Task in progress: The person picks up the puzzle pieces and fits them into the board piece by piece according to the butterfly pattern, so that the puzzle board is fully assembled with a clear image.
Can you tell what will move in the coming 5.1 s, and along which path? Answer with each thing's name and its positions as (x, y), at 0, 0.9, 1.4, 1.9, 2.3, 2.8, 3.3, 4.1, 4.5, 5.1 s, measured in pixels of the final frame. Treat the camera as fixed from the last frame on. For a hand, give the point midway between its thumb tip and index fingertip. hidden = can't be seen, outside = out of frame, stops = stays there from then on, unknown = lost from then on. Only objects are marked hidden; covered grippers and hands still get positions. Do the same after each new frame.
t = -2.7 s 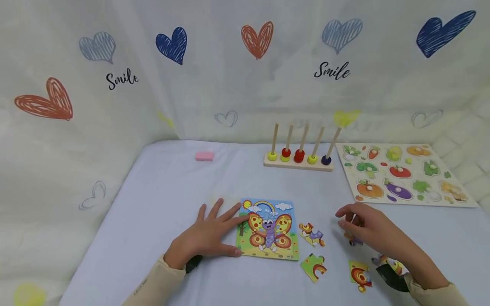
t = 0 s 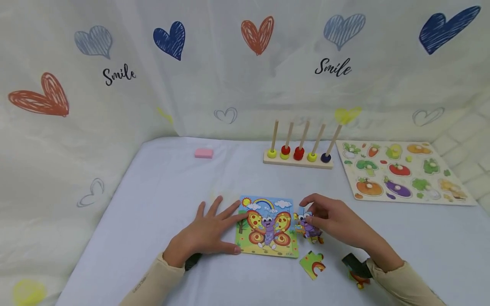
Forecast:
purple butterfly face puzzle piece: (305, 221) (266, 220) stops
right hand: (309, 215) (272, 217) (270, 216) (269, 212) (277, 208) (310, 205) (340, 210) (381, 247) (386, 266) (384, 263)

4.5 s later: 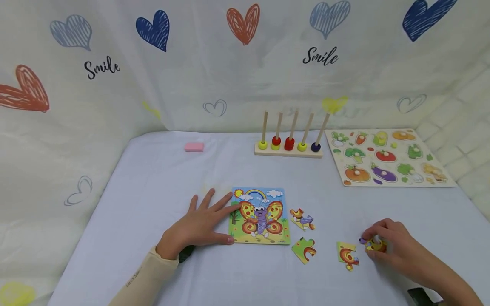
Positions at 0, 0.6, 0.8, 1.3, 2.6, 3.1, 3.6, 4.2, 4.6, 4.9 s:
yellow spotted wing puzzle piece with purple tab: (374, 244) (374, 242) (371, 239) (349, 223) (281, 212) (276, 210) stops
right hand: (372, 249) (370, 246) (367, 240) (350, 225) (294, 215) (287, 214) (288, 217) (289, 215) (308, 210) (316, 213)

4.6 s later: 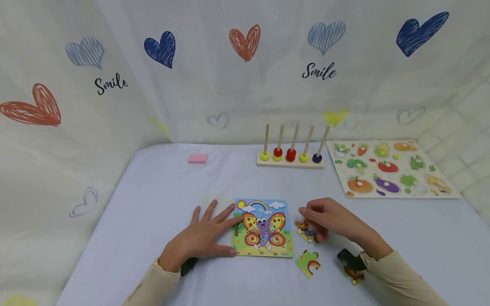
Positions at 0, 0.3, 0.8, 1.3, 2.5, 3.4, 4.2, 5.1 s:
green puzzle piece with red arc: (308, 263) (308, 263) (308, 263) (308, 263) (306, 262) (280, 241) (251, 234) (246, 236)
right hand: (311, 220) (319, 223) (319, 232) (319, 253) (310, 260) (287, 234) (258, 230) (251, 231)

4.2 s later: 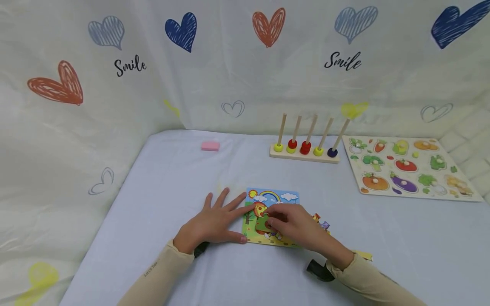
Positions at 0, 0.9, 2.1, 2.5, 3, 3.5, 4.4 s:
purple butterfly body puzzle piece: (322, 223) (322, 223) (322, 223) (319, 222) (315, 222) (317, 220) (310, 219)
right hand: (271, 221) (264, 221) (269, 223) (301, 215) (323, 221) (317, 223) (314, 221)

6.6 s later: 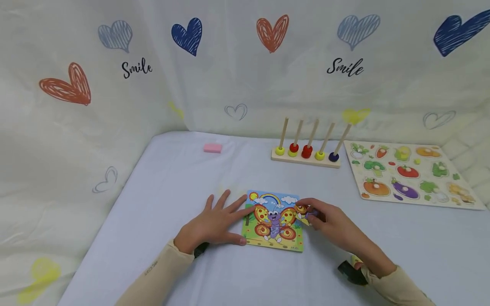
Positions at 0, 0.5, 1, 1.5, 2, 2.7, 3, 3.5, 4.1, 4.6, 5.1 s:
purple butterfly body puzzle piece: (305, 213) (284, 220) (276, 230) stops
red and yellow wing puzzle piece: (357, 263) (357, 263) (357, 263) (357, 263) (357, 263) (357, 263) (357, 263) (357, 263) (364, 267) (369, 269) (357, 261)
right hand: (308, 212) (291, 218) (279, 228) (277, 230) (279, 231) (302, 223) (317, 224) (347, 241) (362, 266) (364, 264) (361, 256)

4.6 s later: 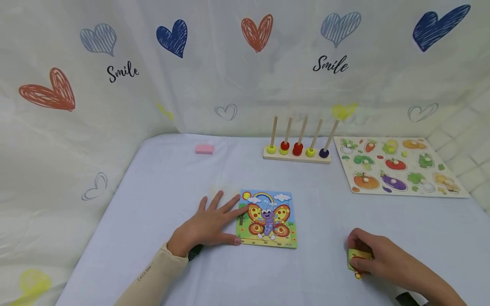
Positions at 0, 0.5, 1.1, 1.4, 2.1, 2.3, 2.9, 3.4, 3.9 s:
red and yellow wing puzzle piece: (358, 261) (347, 254) (338, 241) (338, 238) (312, 231) (298, 229) (281, 225) (280, 229) (280, 229)
right hand: (356, 257) (353, 250) (343, 242) (343, 238) (316, 233) (306, 229) (290, 224) stops

